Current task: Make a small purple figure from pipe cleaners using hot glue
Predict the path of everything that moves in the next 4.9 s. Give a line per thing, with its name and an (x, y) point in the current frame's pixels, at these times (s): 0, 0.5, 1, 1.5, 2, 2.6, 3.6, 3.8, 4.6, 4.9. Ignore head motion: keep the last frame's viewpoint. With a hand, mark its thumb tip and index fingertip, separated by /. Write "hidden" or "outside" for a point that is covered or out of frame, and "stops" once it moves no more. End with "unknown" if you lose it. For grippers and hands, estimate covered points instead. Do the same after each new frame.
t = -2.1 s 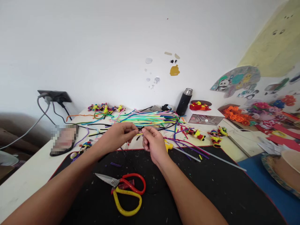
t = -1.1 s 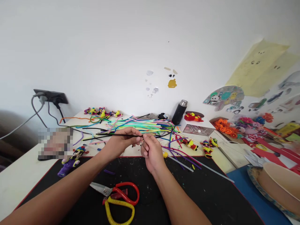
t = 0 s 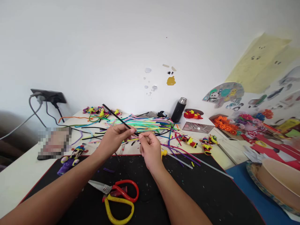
black pipe cleaner: (121, 121) (123, 118) (119, 123) (130, 121) (118, 121) (123, 120) (118, 125) (118, 126) (125, 118) (121, 121)
left hand: (138, 129)/(134, 135) (135, 131)/(131, 137) (137, 132)/(136, 134) (135, 134)/(129, 140) (136, 134)/(134, 133) (138, 133)/(132, 138) (138, 136)/(135, 136) (138, 135)/(135, 136) (137, 134)/(130, 139) (137, 134)/(133, 137)
right hand: (139, 134)/(140, 138) (134, 137)/(134, 140) (139, 133)/(139, 137) (132, 141)/(132, 145) (137, 135)/(136, 138) (136, 137)/(136, 141) (139, 134)/(139, 136) (139, 134)/(139, 136) (134, 137)/(135, 140) (137, 135)/(137, 137)

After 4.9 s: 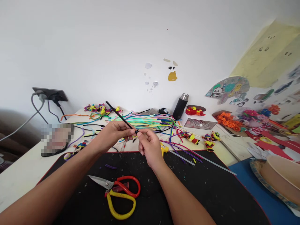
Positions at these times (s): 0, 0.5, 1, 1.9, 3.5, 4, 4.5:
black pipe cleaner: (121, 117) (127, 115) (123, 114) (121, 121) (134, 118) (125, 117) (125, 119)
right hand: (138, 132)/(138, 134) (135, 134)/(136, 138) (135, 133)/(136, 135) (138, 132)/(139, 135) (133, 136)/(135, 139) (136, 133)/(137, 135) (137, 133)/(138, 135)

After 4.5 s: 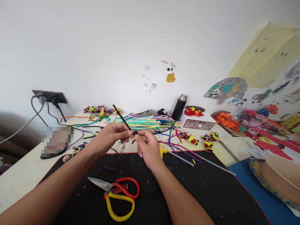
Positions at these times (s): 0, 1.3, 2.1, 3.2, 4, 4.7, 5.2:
left hand: (134, 133)/(130, 136) (135, 135)/(132, 136) (134, 132)/(129, 136) (134, 134)/(128, 138) (133, 132)/(129, 135) (130, 128)/(126, 132) (133, 129)/(128, 134)
right hand: (135, 134)/(137, 136) (135, 134)/(136, 137) (133, 135)/(135, 137) (131, 137)/(133, 141) (132, 135)/(135, 139) (138, 131)/(136, 134) (136, 133)/(135, 135)

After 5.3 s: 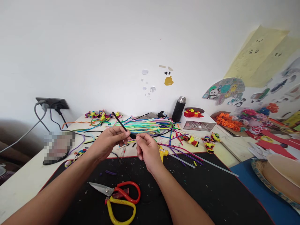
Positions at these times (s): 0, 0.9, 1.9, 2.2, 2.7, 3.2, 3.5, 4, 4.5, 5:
black pipe cleaner: (122, 125) (121, 127) (125, 126) (120, 129) (120, 134) (117, 142) (122, 146) (116, 132) (114, 130) (112, 126)
scissors with red and yellow handles: (114, 194) (114, 194) (114, 194) (114, 194) (114, 194) (114, 194) (114, 194) (114, 194) (114, 195) (125, 173)
left hand: (133, 133)/(128, 137) (134, 136)/(130, 137) (132, 136)/(126, 140) (133, 136)/(130, 136) (119, 124)/(120, 121) (114, 133)/(116, 143) (112, 149)/(117, 153) (112, 135)/(111, 140) (111, 134)/(110, 139) (110, 131)/(110, 135)
right hand: (136, 136)/(135, 139) (134, 137)/(135, 140) (130, 141)/(130, 143) (133, 138)/(135, 142) (133, 138)/(136, 142) (128, 143)/(132, 147) (126, 145)/(131, 148) (118, 182)/(120, 176) (120, 209)/(118, 193) (128, 174)/(127, 172)

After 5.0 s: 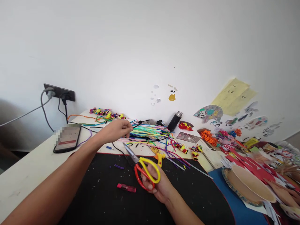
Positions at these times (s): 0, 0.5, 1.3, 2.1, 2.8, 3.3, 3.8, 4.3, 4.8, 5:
black pipe cleaner: (134, 127) (142, 130) (133, 127) (134, 132) (134, 133) (130, 141) (132, 152) (129, 154) (134, 138) (136, 138)
scissors with red and yellow handles: (140, 164) (138, 156) (141, 148) (141, 149) (140, 151) (137, 161) (140, 167) (140, 168) (151, 167) (146, 174)
left hand: (133, 130)/(130, 133) (142, 133)/(138, 136) (133, 127)/(128, 130) (134, 130)/(130, 132) (133, 132)/(129, 133) (130, 139)/(126, 143) (129, 149)/(127, 154) (129, 150)/(126, 154) (133, 138)/(131, 140) (135, 137)/(133, 139)
right hand: (146, 164)/(139, 165) (141, 149)/(132, 154) (142, 144)/(135, 147) (138, 147)/(135, 147) (136, 149)/(136, 150) (131, 159)/(134, 161) (137, 169)/(136, 167) (138, 170)/(136, 169) (146, 162)/(146, 167) (139, 172)/(142, 177)

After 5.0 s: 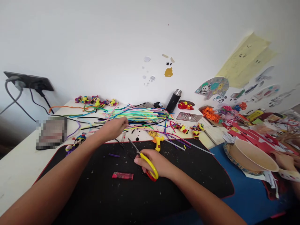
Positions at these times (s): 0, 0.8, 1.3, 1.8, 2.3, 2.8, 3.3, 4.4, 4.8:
black pipe cleaner: (129, 124) (132, 129) (132, 131) (133, 132) (130, 133) (130, 133) (132, 129) (134, 124) (135, 125)
scissors with red and yellow handles: (143, 159) (133, 158) stops
left hand: (128, 124)/(126, 126) (133, 131)/(132, 133) (133, 133)/(132, 134) (133, 134)/(132, 135) (131, 135)/(130, 137) (130, 135)/(129, 137) (135, 133)/(129, 137) (136, 128)/(131, 131) (137, 129)/(134, 132)
right hand: (134, 160)/(139, 164) (139, 140)/(139, 137) (137, 139)/(137, 137) (136, 139)/(136, 138) (133, 140)/(134, 138) (133, 139)/(133, 138) (132, 132)/(133, 133) (137, 128)/(138, 131) (137, 129)/(138, 132)

